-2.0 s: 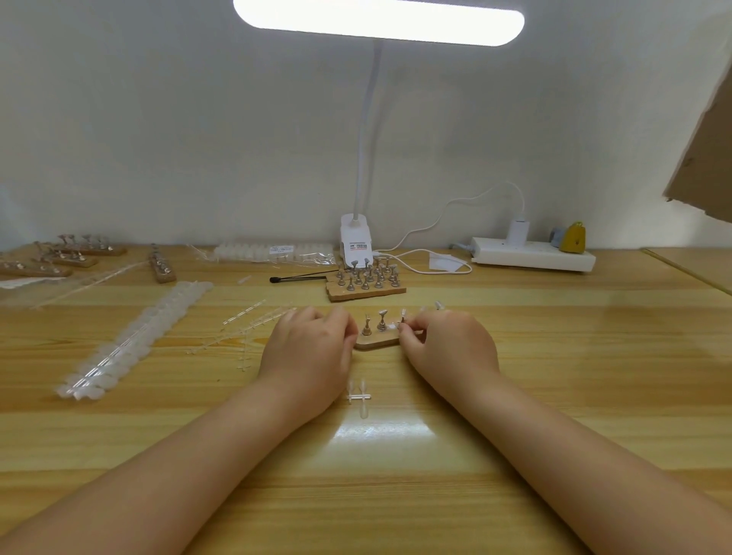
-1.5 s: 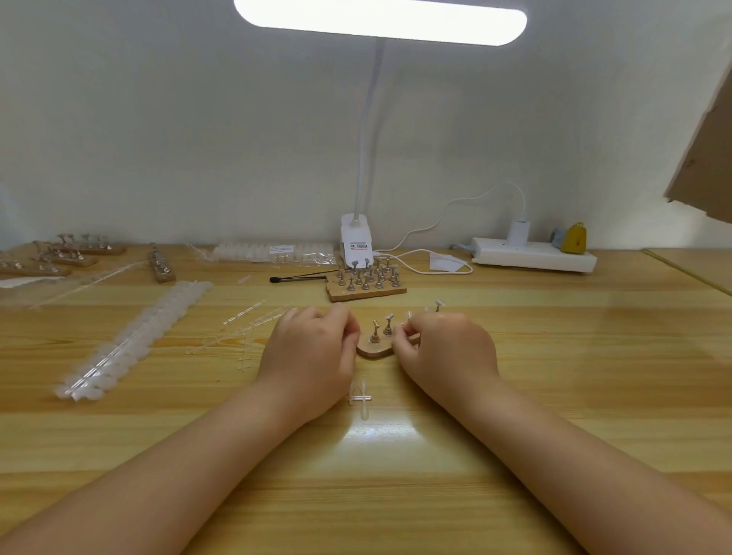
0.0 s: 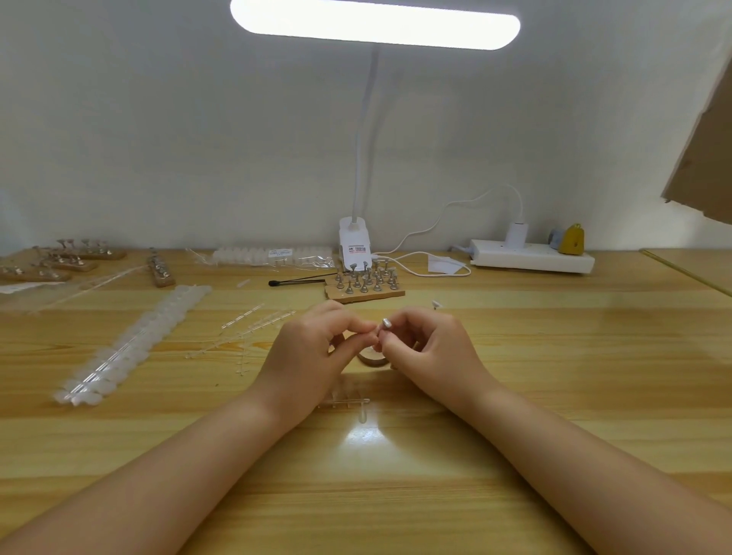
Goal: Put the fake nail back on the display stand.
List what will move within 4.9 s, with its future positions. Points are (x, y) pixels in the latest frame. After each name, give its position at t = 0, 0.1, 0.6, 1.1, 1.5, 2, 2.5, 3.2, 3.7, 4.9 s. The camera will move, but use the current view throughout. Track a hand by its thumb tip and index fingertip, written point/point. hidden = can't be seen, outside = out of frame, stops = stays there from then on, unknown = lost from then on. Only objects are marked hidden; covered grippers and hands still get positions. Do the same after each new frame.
left hand: (373, 338)/(377, 327) (374, 340)/(375, 329) (377, 349)/(381, 326) (374, 331)/(365, 319) (374, 333)/(367, 323) (374, 335)/(367, 323) (381, 333)/(377, 324) (376, 328)/(377, 317) (371, 321)/(371, 311) (360, 317)/(364, 315)
right hand: (379, 336)/(378, 341) (378, 335)/(376, 341) (380, 340)/(380, 350) (378, 331)/(377, 326) (382, 330)/(371, 328) (382, 331)/(371, 331) (384, 334)/(374, 333) (380, 334)/(369, 336) (379, 326)/(374, 322) (376, 328)/(371, 325)

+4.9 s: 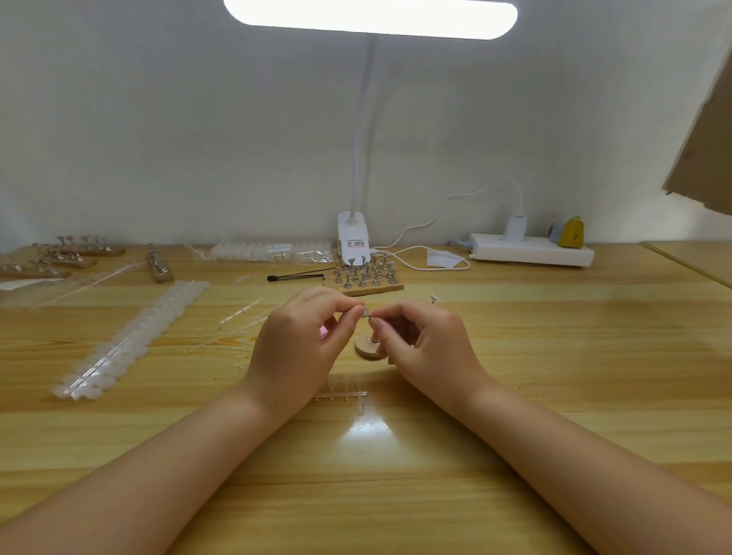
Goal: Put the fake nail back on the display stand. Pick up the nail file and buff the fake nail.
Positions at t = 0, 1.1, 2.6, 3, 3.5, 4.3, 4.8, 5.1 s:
clear plastic strip of nail tips: (340, 392) (340, 392) (337, 394) (341, 353) (348, 302) (341, 310) (331, 356) (331, 356)
metal nail holder peg: (369, 317) hidden (390, 328) (390, 328) (390, 328) (390, 328) hidden hidden
clear fake nail: (366, 312) hidden (390, 317) hidden hidden hidden hidden hidden
clear fake nail: hidden hidden hidden hidden hidden (383, 308) (369, 317) (367, 318)
left hand: (358, 311)/(361, 308) (369, 304)/(370, 310) (333, 396)/(317, 364) (356, 344)/(352, 297) (345, 308)/(361, 293) (333, 306)/(333, 301) (316, 315)/(311, 304) (330, 318)/(327, 300)
right hand: (373, 321)/(369, 319) (378, 316)/(372, 311) (392, 321)/(391, 329) (362, 325)/(368, 341) (378, 311)/(369, 323) (384, 310)/(384, 316) (369, 317)/(368, 324) (370, 322)/(368, 327)

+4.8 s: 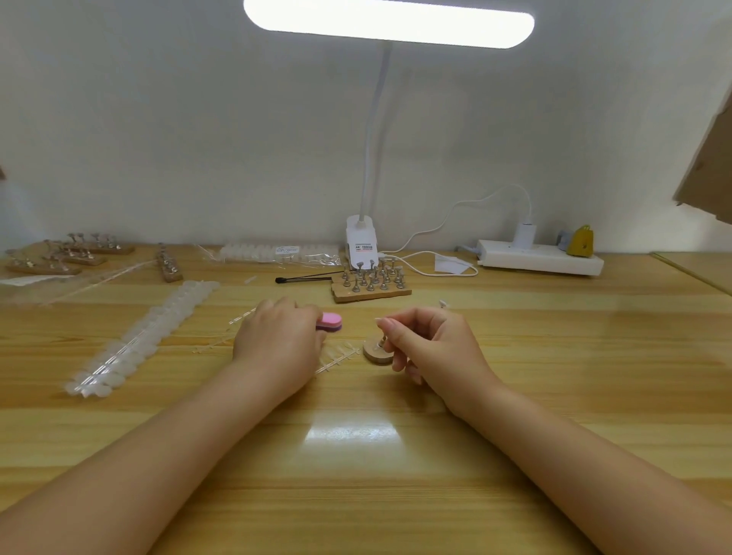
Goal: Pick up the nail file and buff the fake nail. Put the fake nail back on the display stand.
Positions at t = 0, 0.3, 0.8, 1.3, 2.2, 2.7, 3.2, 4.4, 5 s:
pink nail buffer: (327, 322) (332, 330) (360, 307) (380, 315) (386, 326) (390, 331) (366, 321) (373, 322) (342, 332)
clear fake nail: (379, 322) (377, 323) (388, 318) hidden hidden hidden (394, 320) (399, 316) (388, 321)
left hand: (325, 318)/(319, 307) (338, 321)/(335, 303) (366, 304)/(363, 293) (382, 319)/(381, 309) (373, 322)/(363, 319) (378, 321)/(368, 325) (361, 317)/(345, 321) (362, 325)/(360, 321) (390, 326)/(404, 311)
right hand: (379, 322)/(377, 329) (379, 326)/(377, 332) (394, 321)/(389, 324) (394, 320)/(393, 324) (391, 330)/(398, 331) (390, 330)/(397, 336) (397, 319)/(397, 326) (401, 318)/(402, 320) (389, 321)/(381, 340)

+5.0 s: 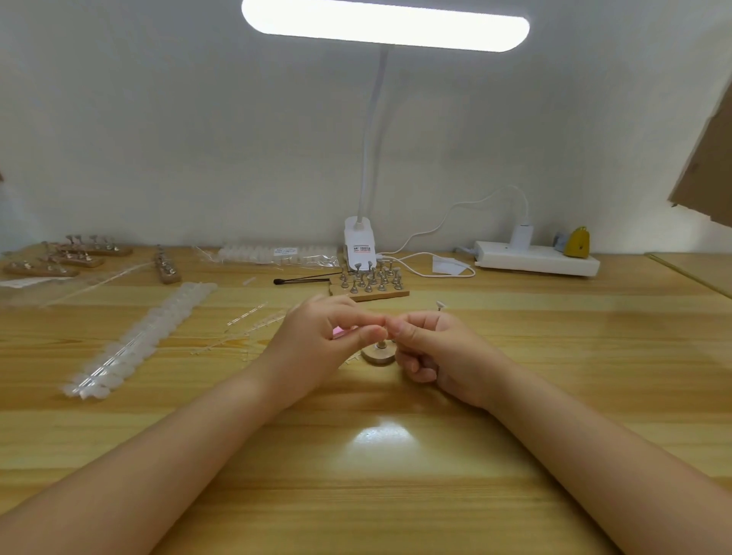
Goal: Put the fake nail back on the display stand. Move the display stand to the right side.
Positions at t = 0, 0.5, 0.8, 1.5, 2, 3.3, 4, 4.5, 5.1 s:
wooden nail display stand: (381, 355) (381, 355) (381, 355) (381, 355) (381, 355) (381, 355) (381, 355) (409, 340) (410, 351)
left hand: (388, 327)/(402, 312) (363, 316)/(362, 313) (369, 330)/(367, 328) (381, 332)/(379, 332) (375, 328)/(371, 323) (382, 330)/(385, 322) (353, 309)/(368, 316) (365, 333)/(370, 309) (362, 326)/(366, 289)
right hand: (386, 322)/(379, 340) (393, 332)/(395, 349) (385, 332)/(388, 344) (385, 331)/(386, 336) (385, 333)/(384, 337) (382, 332)/(376, 326) (381, 336)/(379, 342) (438, 336)/(437, 307) (435, 368)/(450, 348)

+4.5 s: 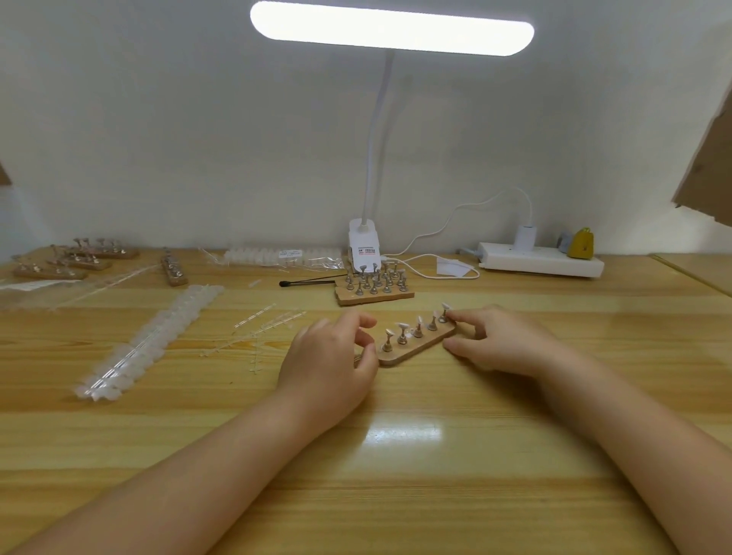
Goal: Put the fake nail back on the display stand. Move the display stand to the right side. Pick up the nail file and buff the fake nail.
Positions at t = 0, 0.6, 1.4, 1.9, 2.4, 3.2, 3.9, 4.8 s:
wooden nail display stand: (416, 342) (415, 355) outside outside outside stops
wooden nail display stand: (376, 298) (376, 298) (376, 298) (376, 298) (376, 298) (376, 298) (377, 300) (410, 341)
left hand: (372, 335)/(377, 311) (369, 328)/(372, 292) (520, 315)/(524, 297) (533, 322)/(537, 309) (533, 323)/(535, 316) (484, 306)/(456, 300) (353, 332)/(357, 327) (321, 325)/(322, 324)
right hand: (443, 338)/(442, 309) (441, 370)/(456, 350) outside (699, 303)/outside (718, 309)/(710, 313) (521, 294)/(517, 300) (391, 307)/(403, 297) (441, 347)/(442, 333)

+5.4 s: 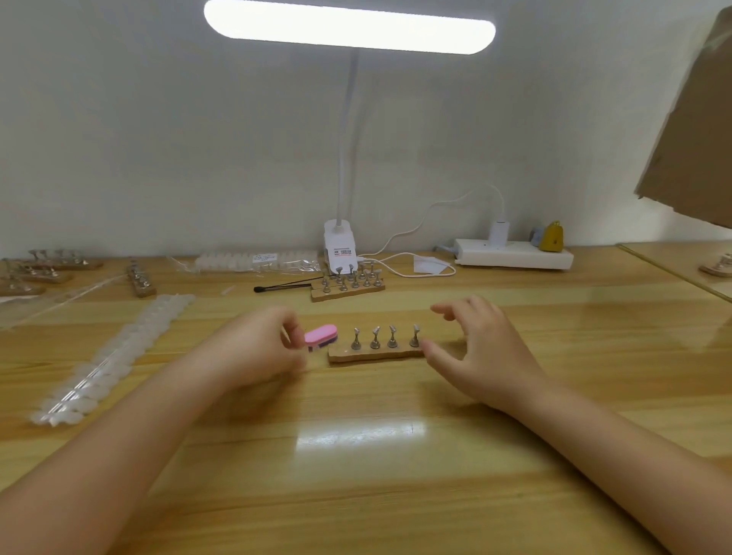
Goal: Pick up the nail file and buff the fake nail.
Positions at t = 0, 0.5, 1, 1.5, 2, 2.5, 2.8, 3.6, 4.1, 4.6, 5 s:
pink nail buffer: (319, 336) (319, 336) (319, 336) (319, 336) (319, 336) (321, 335) (330, 305) (395, 342) (373, 326) (373, 335) (404, 349)
clear plastic strip of nail tips: hidden (378, 348) (382, 345) (375, 361) (361, 407) stops
clear fake nail: hidden hidden hidden hidden (382, 344) (379, 341) (383, 338) (391, 336) (396, 335) (396, 332) hidden
left hand: (309, 358)/(302, 345) (377, 334)/(362, 301) (376, 353)/(364, 350) (360, 335)/(349, 334) (383, 356)/(393, 318) (329, 333)/(322, 316) (335, 309)/(327, 295) (381, 344)/(395, 322) (369, 328)/(378, 306) (368, 335)/(377, 313) (387, 340)/(400, 332)
right hand: (420, 339)/(427, 306) (388, 343)/(385, 353) (399, 339)/(397, 354) (379, 373)/(392, 381) (382, 348)/(380, 352) (385, 350)/(382, 350) (390, 348)/(380, 346) (397, 343)/(392, 342) (399, 338)/(397, 337) (401, 336)/(398, 336) (396, 345)/(395, 345)

